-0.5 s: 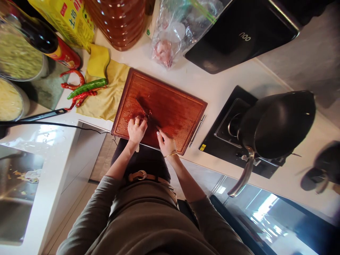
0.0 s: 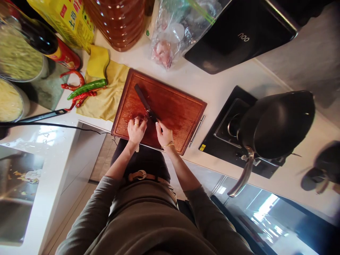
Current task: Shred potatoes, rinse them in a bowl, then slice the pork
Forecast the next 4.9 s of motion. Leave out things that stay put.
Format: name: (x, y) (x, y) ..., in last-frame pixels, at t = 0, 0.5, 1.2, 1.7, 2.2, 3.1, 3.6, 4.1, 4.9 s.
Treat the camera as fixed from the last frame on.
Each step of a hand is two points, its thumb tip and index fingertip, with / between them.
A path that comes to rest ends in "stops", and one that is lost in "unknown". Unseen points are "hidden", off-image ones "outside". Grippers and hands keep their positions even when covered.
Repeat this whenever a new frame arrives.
dark-bladed cleaver: (144, 101) (148, 112) (153, 119) (143, 114) (158, 114) (146, 114) (146, 109) (146, 115) (146, 116)
right hand: (157, 124)/(154, 119) (158, 132)/(156, 126) (164, 139)/(161, 135) (156, 134)/(155, 128) (167, 138)/(164, 134) (158, 136)/(155, 132) (158, 129)/(156, 127) (158, 136)/(156, 133) (154, 135)/(154, 130)

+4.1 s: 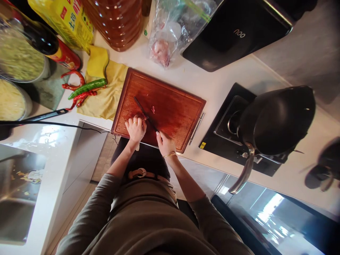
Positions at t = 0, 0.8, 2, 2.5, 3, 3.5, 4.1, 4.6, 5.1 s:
dark-bladed cleaver: (145, 113) (145, 115) (143, 111) (145, 104) (143, 113) (145, 109) (145, 114) (140, 109) (148, 106)
right hand: (157, 133)/(155, 131) (154, 132)/(153, 128) (154, 132)/(152, 129) (156, 126)/(155, 124) (152, 132)/(152, 127) (156, 131)/(155, 128) (154, 134)/(154, 136) (151, 129)/(151, 125) (158, 127)/(157, 129)

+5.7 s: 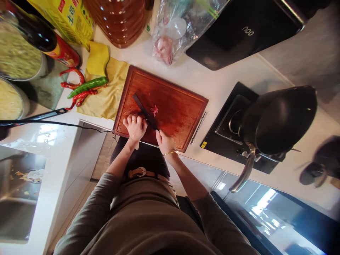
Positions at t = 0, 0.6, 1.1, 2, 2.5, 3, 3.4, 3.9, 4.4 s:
dark-bladed cleaver: (145, 111) (139, 107) (154, 100) (150, 108) (148, 107) (157, 98) (142, 103) (140, 111) (157, 127)
left hand: (144, 121)/(141, 119) (144, 121)/(142, 120) (144, 120)/(141, 119) (142, 111)/(142, 112) (143, 112)/(143, 111) (147, 110)/(145, 111) (136, 107)/(133, 102) (156, 109)/(155, 110) (145, 92)/(148, 93)
right hand: (156, 131)/(156, 133) (150, 126)/(151, 126) (161, 117)/(161, 126) (158, 131)/(158, 130) (155, 130)/(155, 129) (162, 121)/(160, 123) (155, 126)/(154, 119) (152, 128)/(150, 122) (170, 145)/(168, 139)

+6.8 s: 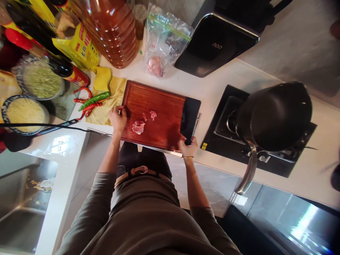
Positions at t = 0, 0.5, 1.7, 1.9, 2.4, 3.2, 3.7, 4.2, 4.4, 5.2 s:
dark-bladed cleaver: (190, 121) (202, 121) (142, 128) (141, 128) (139, 132) (135, 128) (140, 120) (138, 125) (138, 124) (136, 123)
piece of raw pork: (138, 127) (138, 127) (133, 131) stops
right hand: (183, 137)/(185, 138) (190, 138)/(191, 137) (152, 144)/(153, 149) (152, 143)/(155, 148) (154, 143)/(159, 148) (147, 141)/(154, 145) (151, 135)/(153, 141) (150, 139)/(154, 144) (148, 138)/(154, 143) (150, 135)/(153, 141)

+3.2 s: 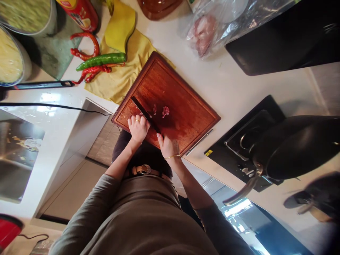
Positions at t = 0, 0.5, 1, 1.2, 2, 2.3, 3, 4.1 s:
dark-bladed cleaver: (145, 114) (154, 105) (150, 112) (150, 111) (148, 108) (147, 111) (139, 107) (166, 99)
left hand: (146, 121)/(144, 120) (146, 119)/(144, 119) (146, 119)/(143, 119) (147, 119)/(144, 119) (147, 119)/(143, 119) (147, 119)/(143, 119) (146, 119)/(143, 119) (145, 118)/(142, 111)
right hand: (156, 134)/(161, 139) (163, 129)/(161, 134) (161, 133)/(162, 139) (159, 131)/(161, 137) (162, 129)/(161, 135) (160, 131)/(162, 135) (154, 128)/(158, 133) (174, 125)/(165, 134)

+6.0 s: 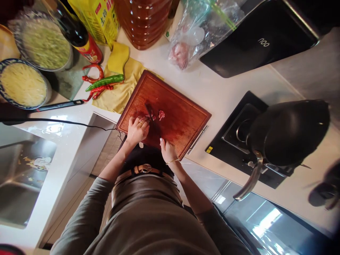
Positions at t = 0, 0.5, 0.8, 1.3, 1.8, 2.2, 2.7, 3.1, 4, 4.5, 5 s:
dark-bladed cleaver: (152, 119) (153, 117) (155, 109) (151, 115) (150, 125) (146, 122) (139, 115) (144, 109) (148, 115) (143, 105) (147, 110)
piece of raw pork: (142, 120) (143, 117) (143, 117) (143, 125) (143, 126) (143, 127) (142, 125) (143, 124) (143, 122) (141, 122) (143, 118)
left hand: (148, 126)/(150, 122) (149, 125)/(152, 123) (149, 124)/(152, 118) (147, 129)/(142, 121) (147, 129)/(143, 120) (147, 128)/(144, 122) (147, 128)/(144, 122) (147, 128)/(144, 121) (149, 129)/(150, 121) (148, 127)/(146, 115) (150, 123)/(146, 112)
right hand: (160, 139)/(160, 143) (159, 134)/(160, 138) (163, 128)/(159, 135) (162, 133)/(161, 138) (161, 138)/(164, 141) (159, 138)/(164, 141) (152, 131)/(158, 135) (156, 127)/(157, 131) (158, 131)/(163, 135) (154, 120)/(157, 126) (157, 127)/(159, 133)

